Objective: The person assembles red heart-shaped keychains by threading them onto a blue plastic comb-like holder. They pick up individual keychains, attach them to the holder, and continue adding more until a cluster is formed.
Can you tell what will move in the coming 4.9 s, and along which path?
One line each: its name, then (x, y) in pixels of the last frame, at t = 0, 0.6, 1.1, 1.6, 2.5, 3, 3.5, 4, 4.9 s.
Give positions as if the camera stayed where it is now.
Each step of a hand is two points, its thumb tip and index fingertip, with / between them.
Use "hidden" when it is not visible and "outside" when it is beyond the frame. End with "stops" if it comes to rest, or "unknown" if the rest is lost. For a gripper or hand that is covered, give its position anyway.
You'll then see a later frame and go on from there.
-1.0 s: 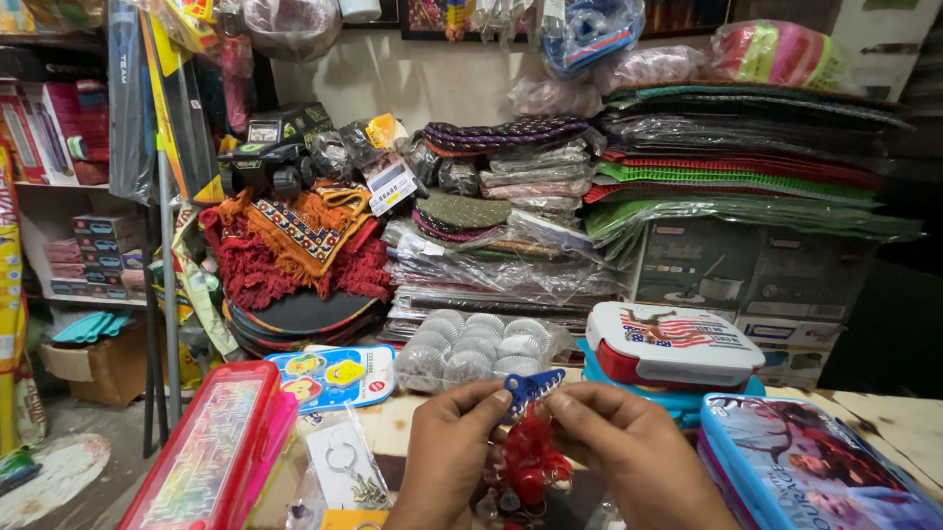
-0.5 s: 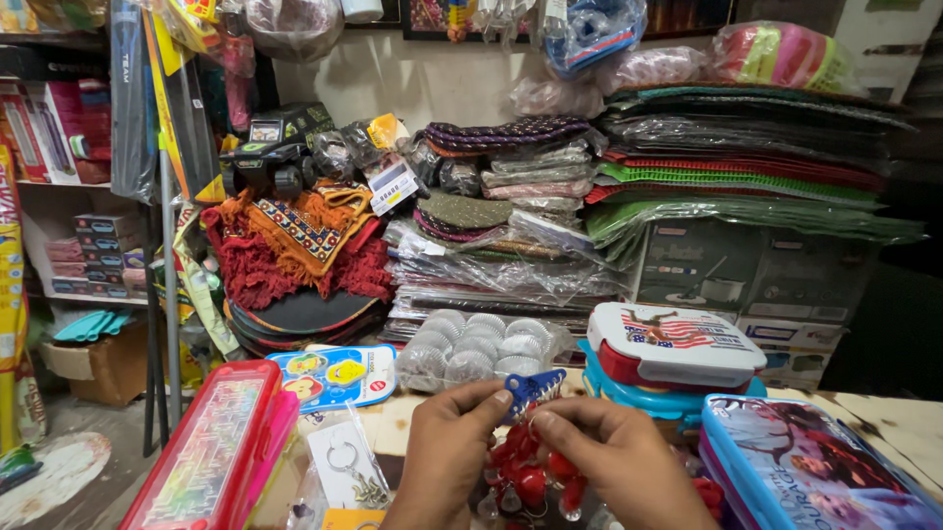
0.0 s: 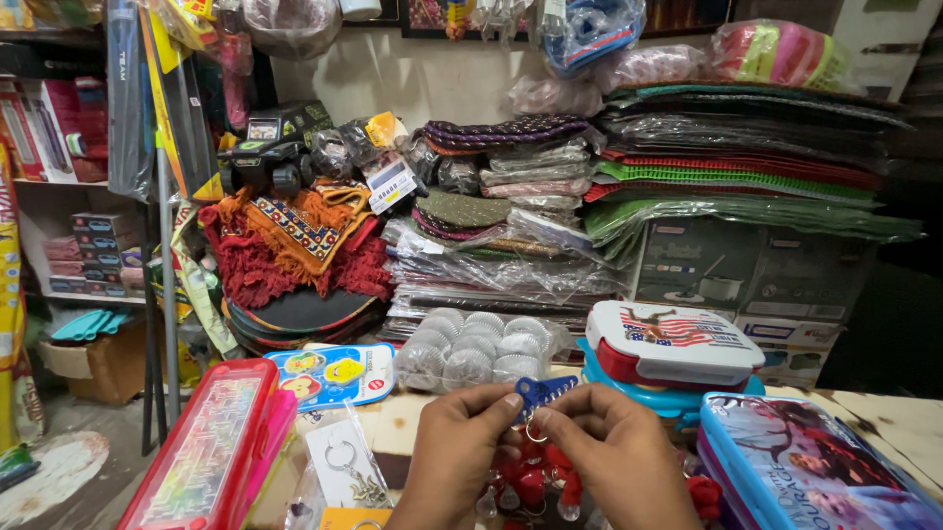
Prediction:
blue comb-like holder with red keychains: (536, 406) (530, 405) (531, 407) (530, 408) (535, 410) (532, 412) (535, 406) (500, 376) (508, 387)
left hand: (515, 402)/(522, 395) (510, 397)/(516, 390) (513, 400)/(518, 397) (514, 401)/(518, 399) (520, 403)/(526, 401) (517, 408)/(524, 399) (516, 402)/(522, 391) (476, 367)/(476, 356) (483, 381)/(486, 374)
right hand: (545, 416)/(548, 415) (551, 430)/(536, 418) (547, 425)/(543, 414) (543, 423)/(543, 414) (547, 411)/(552, 412) (544, 413)/(558, 404) (542, 413)/(540, 407) (524, 519)/(525, 507) (514, 473)/(516, 476)

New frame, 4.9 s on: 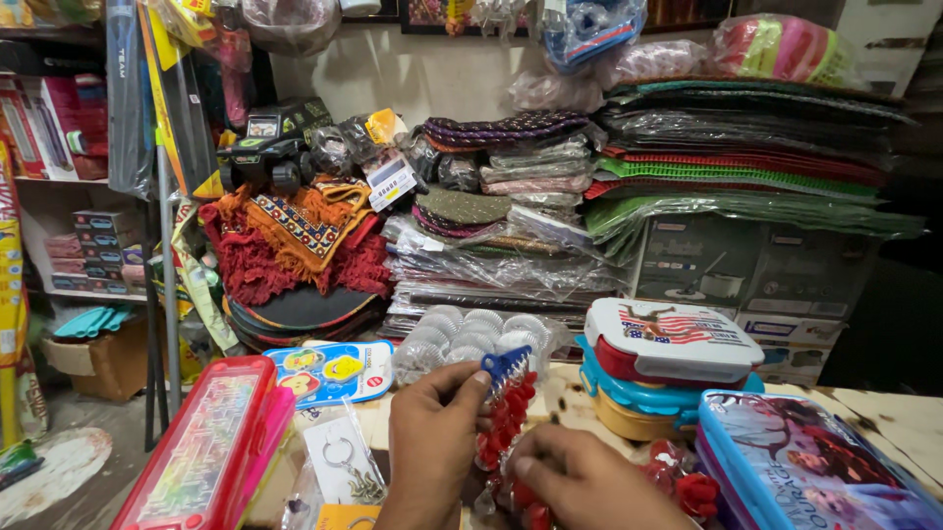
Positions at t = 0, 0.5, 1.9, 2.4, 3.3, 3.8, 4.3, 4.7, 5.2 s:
blue comb-like holder with red keychains: (508, 383) (519, 389) (535, 408) (535, 408) (492, 358) (496, 369) (511, 394) (532, 416) (527, 427)
red heart keychain: (530, 503) (552, 498) (556, 467) (538, 484) hidden hidden hidden hidden hidden
red heart keychain: hidden hidden hidden hidden (545, 450) (552, 453) (545, 426) (569, 460) (562, 475)
left hand: (483, 377)/(487, 370) (496, 381)/(502, 377) (517, 402)/(526, 395) (524, 404)/(531, 400) (466, 356)/(468, 345) (473, 361)/(474, 361) (491, 388)/(494, 382) (516, 403)/(527, 402) (515, 410)/(532, 405)
right hand: (514, 468)/(516, 472) (525, 449)/(511, 433) (547, 424)/(544, 428) (537, 421)/(553, 414) (533, 519)/(535, 488) (557, 519)/(552, 511) (569, 396)/(559, 404) (559, 406)/(549, 406) (548, 434)/(532, 418)

